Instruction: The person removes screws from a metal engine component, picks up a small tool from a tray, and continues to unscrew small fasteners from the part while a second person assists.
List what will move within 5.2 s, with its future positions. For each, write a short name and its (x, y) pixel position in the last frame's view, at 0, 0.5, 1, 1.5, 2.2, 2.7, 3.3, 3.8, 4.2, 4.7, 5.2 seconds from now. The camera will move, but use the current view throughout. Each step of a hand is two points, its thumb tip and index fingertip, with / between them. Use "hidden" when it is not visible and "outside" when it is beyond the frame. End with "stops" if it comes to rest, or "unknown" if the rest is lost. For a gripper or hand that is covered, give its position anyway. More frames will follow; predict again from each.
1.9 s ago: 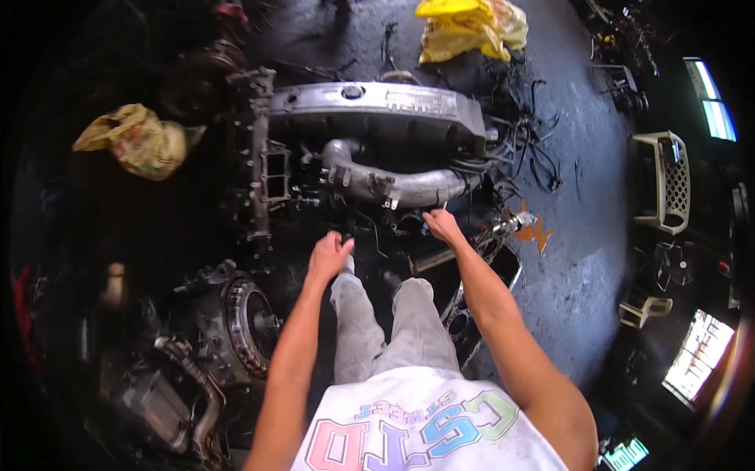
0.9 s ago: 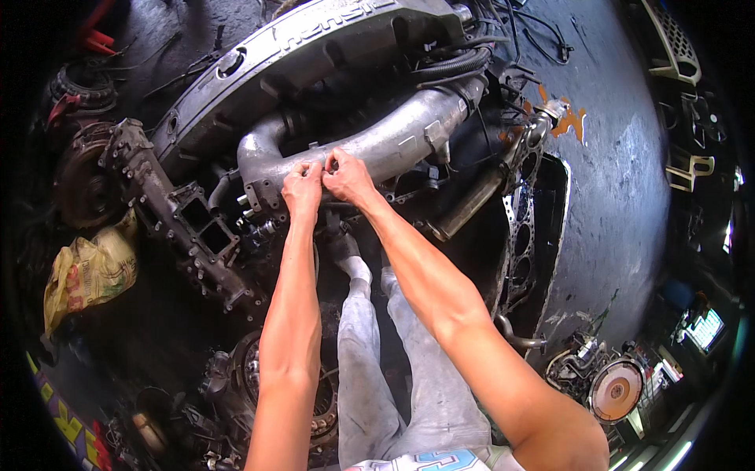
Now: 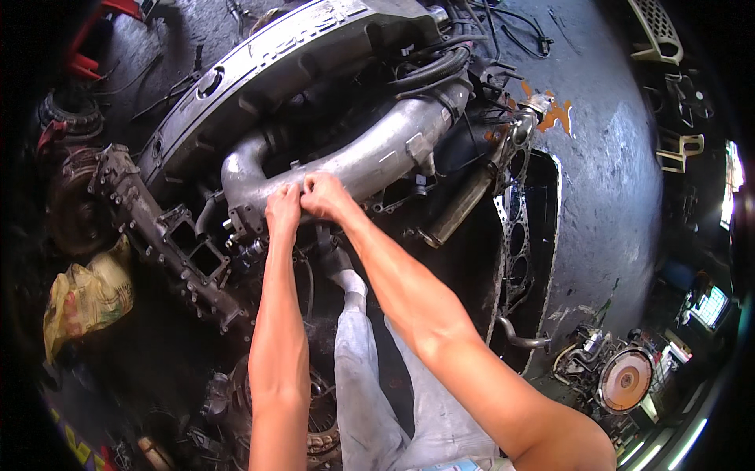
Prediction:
curved metal intake pipe: (340, 174) (328, 241) (349, 215) (338, 214) (311, 281) (307, 285) (482, 457) (624, 459) (698, 377) (685, 272) (706, 177)
left hand: (290, 186)/(292, 193) (258, 250)/(258, 262) (297, 230)/(295, 245) (287, 230)/(283, 247) (215, 257)/(216, 270) (220, 254)/(219, 274) (351, 396)/(334, 414) (635, 371)/(596, 384) unknown
right hand: (300, 197)/(309, 196) (271, 269)/(272, 266) (460, 155)/(475, 135) (440, 154)/(463, 148) (399, 290)/(424, 301) (409, 298)/(435, 307) (643, 459)/(648, 457) (645, 438)/(639, 444) (685, 397)/(679, 409) (698, 337)/(697, 346) (730, 230)/(727, 240)

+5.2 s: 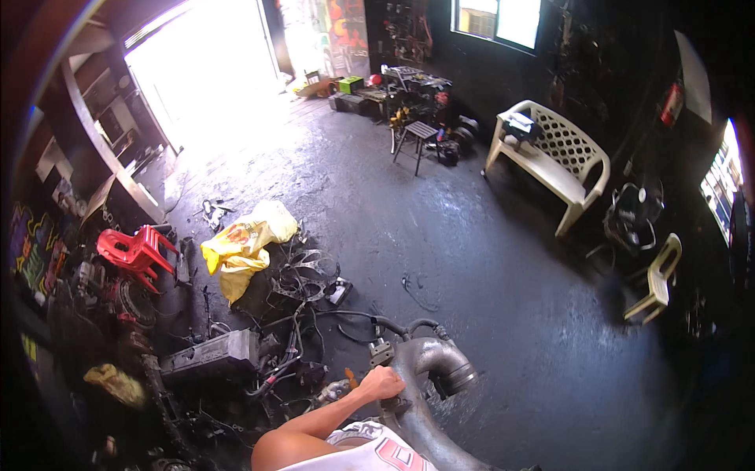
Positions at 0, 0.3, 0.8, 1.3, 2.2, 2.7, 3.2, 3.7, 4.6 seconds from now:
curved metal intake pipe: (427, 436) (484, 356) (486, 227) (433, 145) (342, 107) (317, 103) (315, 108) (314, 140) (310, 145)
left hand: (401, 384)/(393, 388) (434, 315)/(429, 323) (434, 236)/(431, 247) (394, 163)/(394, 173) (324, 131)/(326, 136) (310, 121)/(312, 126) (321, 131)/(323, 136) (317, 154)/(320, 158) (311, 137)/(312, 138)
right hand: outside (586, 364)/(595, 371) (546, 185)/(555, 183) (467, 110)/(474, 108) (349, 83)/(353, 79) (313, 84)/(314, 82) (302, 95)/(304, 94) (300, 130)/(300, 129) (290, 143)/(287, 143)

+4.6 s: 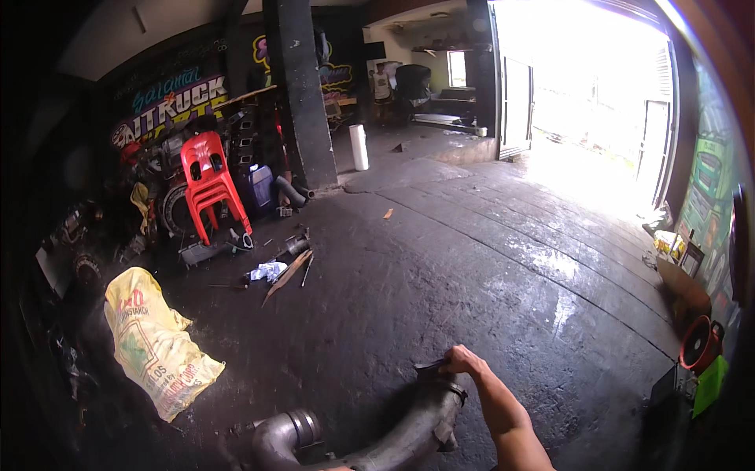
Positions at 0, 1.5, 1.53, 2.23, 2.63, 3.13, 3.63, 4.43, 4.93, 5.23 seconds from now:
curved metal intake pipe: (375, 457) (360, 428) (356, 434) (349, 442) (358, 470) (360, 470) outside (378, 460) (376, 435) (374, 442)
left hand: (355, 470)/outside (319, 422)/(313, 422) (318, 423)/(311, 423) (319, 441)/(304, 435) outside outside outside outside (381, 463)/(369, 463) (378, 469)/(363, 464)
right hand: (443, 366)/(447, 356) (372, 447)/(357, 418) (372, 449)/(358, 419) (349, 444)/(344, 415) outside outside outside (395, 463)/(402, 466) (394, 443)/(401, 444) (406, 465)/(409, 457)

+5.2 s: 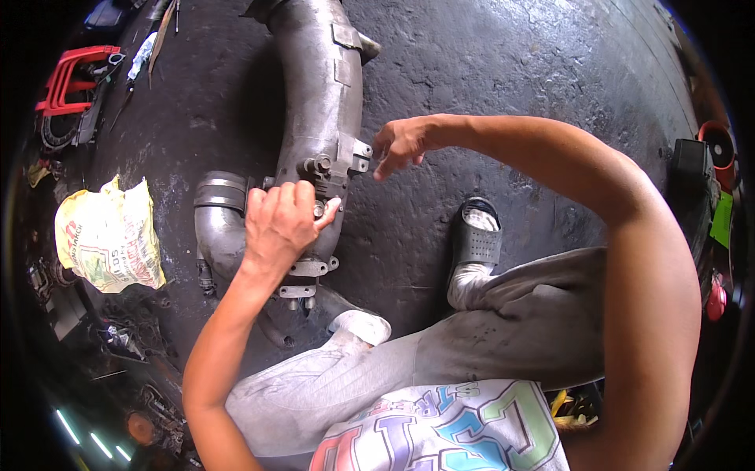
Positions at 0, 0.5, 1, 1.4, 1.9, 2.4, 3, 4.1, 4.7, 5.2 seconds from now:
curved metal intake pipe: (316, 153) outside stops
left hand: (330, 202)/(301, 206) (278, 212)/(238, 192) (183, 350)/(175, 346) (260, 314)/(271, 304) (258, 295)/(268, 293) (205, 264)/(214, 255) (244, 334)/(232, 300) (586, 345)/(594, 321) outside/(494, 463) outside/(582, 459)
right hand: (372, 177)/(377, 158) (389, 198)/(374, 184) (443, 102)/(420, 83) (431, 58)/(402, 40) (389, 89)/(365, 75) (465, 143)/(440, 101) (567, 397)/(574, 374) (544, 440)/(550, 415) outside outside

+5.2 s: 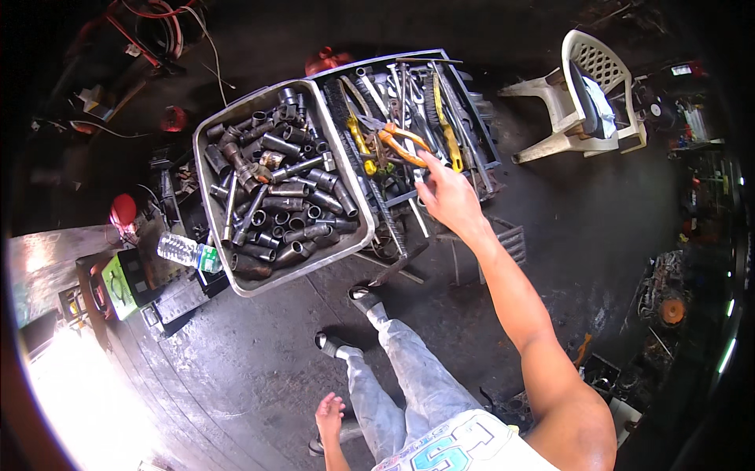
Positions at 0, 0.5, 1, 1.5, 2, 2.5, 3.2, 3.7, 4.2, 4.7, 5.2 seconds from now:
orange-handled pliers: (393, 135) (411, 154) (459, 165) stops
small metal tool with rusty round head: (257, 174) (257, 174) (257, 174) (257, 174) (257, 174) (257, 174) (226, 218) (308, 344) (257, 258) (270, 223) (270, 223)
left hand: (337, 399)/(334, 394) (344, 410)/(342, 408) (346, 399)/(344, 396) (355, 395)/(352, 391) (381, 421)/(369, 422) (257, 239)/(246, 240) (203, 245)/(202, 247) (300, 353)/(296, 356) (237, 280)/(232, 277) (287, 322)/(284, 318) (339, 336)/(333, 332)
right hand: (423, 185)/(424, 166) (436, 189)/(446, 190) (486, 193)/(491, 187) (469, 221)/(478, 198) (433, 380)/(448, 377) (420, 396)/(417, 362) (413, 368)/(415, 347) (430, 255)/(421, 227) (392, 283)/(390, 270) (443, 261)/(446, 250) (419, 280)/(421, 264)

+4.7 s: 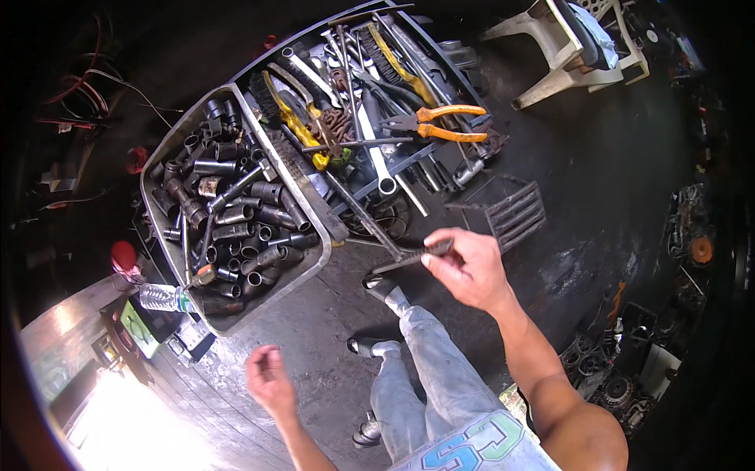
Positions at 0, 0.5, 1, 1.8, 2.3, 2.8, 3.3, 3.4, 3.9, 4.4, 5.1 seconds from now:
rebar T-handle wrench: (375, 230) (378, 230) (366, 233) (358, 227) stops
left hand: (274, 353)/(270, 349) (340, 349)/(335, 345) (310, 332)/(306, 324) (243, 298)/(246, 297) (242, 301)/(240, 304) (230, 313)/(225, 314) (176, 339)/(176, 327) (169, 337)/(173, 324) (168, 334)/(180, 324) (169, 322)/(185, 306) (159, 322)/(178, 310)
right hand: (431, 263)/(433, 249) (403, 291)/(400, 274) (359, 316)/(349, 283) (363, 334)/(339, 293) (388, 322)/(374, 278) (400, 333)/(392, 293) (359, 339)/(352, 309) (353, 338)/(348, 310) (344, 346)/(341, 321) (232, 299)/(231, 288) (211, 244)/(223, 236)

